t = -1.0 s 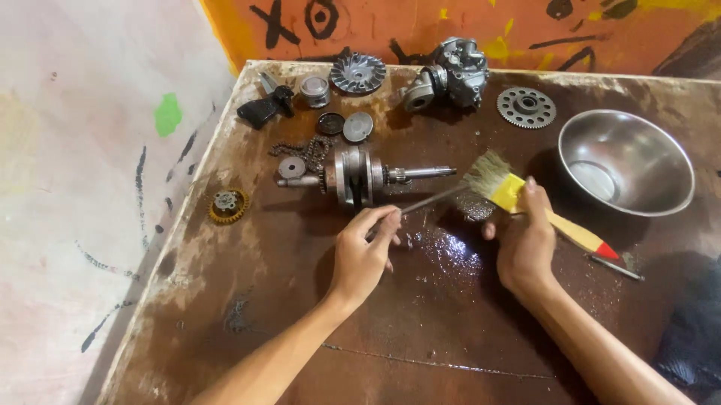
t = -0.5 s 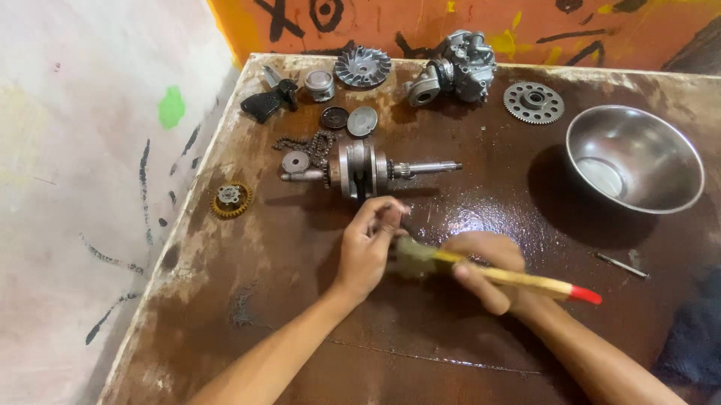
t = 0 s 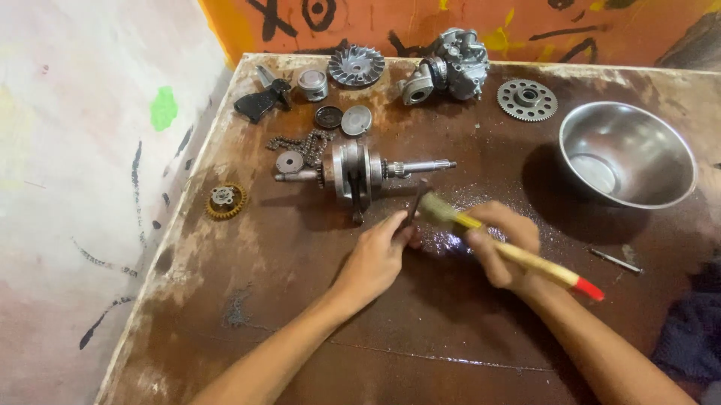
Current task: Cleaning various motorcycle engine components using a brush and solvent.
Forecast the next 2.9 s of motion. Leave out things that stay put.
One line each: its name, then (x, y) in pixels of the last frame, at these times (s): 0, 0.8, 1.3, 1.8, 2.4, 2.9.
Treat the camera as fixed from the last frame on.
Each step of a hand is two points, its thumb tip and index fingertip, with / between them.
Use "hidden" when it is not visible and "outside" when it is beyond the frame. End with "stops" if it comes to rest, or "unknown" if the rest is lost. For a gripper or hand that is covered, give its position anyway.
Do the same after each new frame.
paintbrush with yellow ferrule and red-tipped handle: (510, 251) (470, 264) (483, 243) (481, 229) (466, 260) (478, 247)
right hand: (468, 233)/(466, 220) (441, 231)/(445, 218) (448, 218)/(451, 203) (442, 216)/(445, 199) (437, 229)/(441, 218) (441, 224)/(444, 206)

